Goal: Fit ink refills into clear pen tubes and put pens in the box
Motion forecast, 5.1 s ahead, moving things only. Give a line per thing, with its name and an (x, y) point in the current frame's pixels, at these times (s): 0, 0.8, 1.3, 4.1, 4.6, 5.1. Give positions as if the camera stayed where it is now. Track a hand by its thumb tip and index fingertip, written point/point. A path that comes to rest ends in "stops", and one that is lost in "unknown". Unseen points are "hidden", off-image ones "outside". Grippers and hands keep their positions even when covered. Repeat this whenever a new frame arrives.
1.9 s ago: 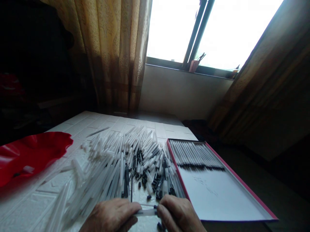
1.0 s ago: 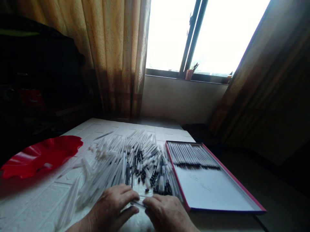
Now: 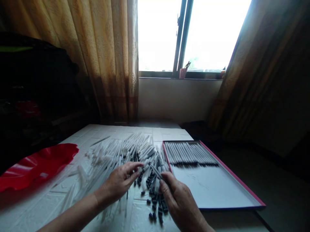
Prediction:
clear pen with black tip: (158, 175) (141, 193) (137, 219) (200, 153) hidden hidden
translucent pen cap: (144, 168) (130, 183) hidden hidden hidden hidden
left hand: (140, 172)/(143, 167) (132, 182)/(132, 184) (127, 221)/(125, 227) (125, 182)/(125, 190) (108, 163)/(111, 168) (107, 162)/(109, 168)
right hand: (161, 181)/(156, 182) (143, 201)/(138, 203) (148, 227)/outside (192, 150)/(194, 149) (167, 148)/(165, 149) (118, 179)/(120, 173)

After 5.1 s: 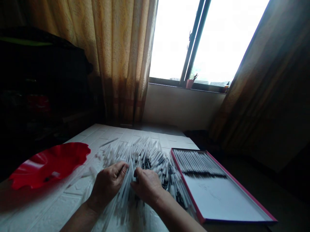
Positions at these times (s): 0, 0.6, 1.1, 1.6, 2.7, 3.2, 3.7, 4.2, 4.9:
clear pen tube: hidden (171, 170) (177, 178) (175, 178) (177, 178) (176, 178) (184, 174) (178, 175) (160, 197)
left hand: (127, 166)/(127, 172) (139, 190)/(147, 188) (141, 199)/(145, 205) (141, 191)/(150, 190) (143, 183)/(147, 186) (149, 195)/(154, 196) (150, 201)/(156, 204) (151, 205)/(157, 205) (159, 223)/(153, 180)
right hand: (133, 183)/(134, 177) (163, 180)/(163, 182) (168, 185)/(167, 187) (168, 182)/(166, 186) (168, 181)/(165, 183) (169, 178)/(166, 180) (178, 173)/(175, 174) (173, 177)/(172, 179) (152, 204)/(151, 206)

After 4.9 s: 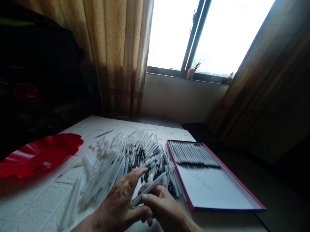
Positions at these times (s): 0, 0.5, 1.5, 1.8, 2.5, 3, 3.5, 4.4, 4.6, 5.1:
clear pen tube: (149, 188) (171, 168) (163, 174) (163, 174) (162, 176) stops
left hand: (148, 212)/(144, 172) (153, 212)/(159, 210) (143, 179)/(142, 178) (143, 178)/(142, 180) (144, 180)/(143, 183) (145, 186)/(144, 180) (144, 182)/(141, 194) (145, 184)/(143, 189) (144, 181)/(140, 197) (147, 184)/(142, 190)
right hand: (139, 194)/(140, 196) (167, 167)/(165, 171) (157, 174)/(155, 174) (155, 174)/(153, 175) (152, 175)/(149, 178) (153, 173)/(153, 187) stops

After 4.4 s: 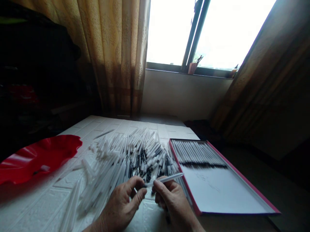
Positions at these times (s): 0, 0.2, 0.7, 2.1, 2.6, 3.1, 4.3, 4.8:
clear pen tube: (165, 180) (164, 180) (164, 180) (164, 180) (164, 179) (164, 180) (170, 170) (162, 175)
left hand: (147, 188)/(145, 193) (145, 185)/(142, 202) (149, 188)/(144, 193) (147, 184)/(143, 198) (148, 186)/(143, 196) (147, 184)/(141, 200) (142, 167)/(140, 166) (144, 166)/(143, 165)
right hand: (154, 177)/(155, 192) (154, 177)/(154, 192) (154, 178)/(155, 192) (153, 179)/(154, 192) (154, 179)/(153, 192) (153, 179)/(153, 192) (169, 169)/(162, 166) (161, 172)/(153, 176)

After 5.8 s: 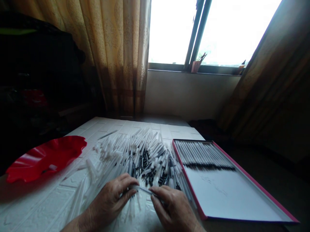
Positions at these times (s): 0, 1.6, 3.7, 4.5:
clear pen tube: (147, 191) (142, 201) (216, 154) hidden
left hand: (133, 188)/(139, 189) (137, 200)/(139, 207) (120, 170)/(123, 164) (119, 183)/(118, 183)
right hand: (152, 196)/(147, 198) (148, 207)/(143, 208) (207, 147)/(206, 148) (156, 198)/(153, 204)

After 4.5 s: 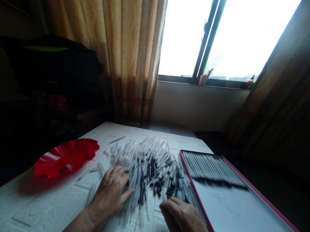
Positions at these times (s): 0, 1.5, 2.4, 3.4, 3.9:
clear pen tube: hidden (182, 195) (169, 195) (170, 191) hidden
black ink refill: hidden hidden (135, 180) (131, 174) (134, 175)
left hand: (128, 189)/(127, 189) (148, 201)/(150, 209) (129, 166)/(124, 166) (123, 162)/(119, 164) (129, 168)/(124, 167)
right hand: (165, 209)/(162, 215) (185, 187)/(182, 194) (174, 189)/(172, 194) (178, 188)/(175, 191) unknown

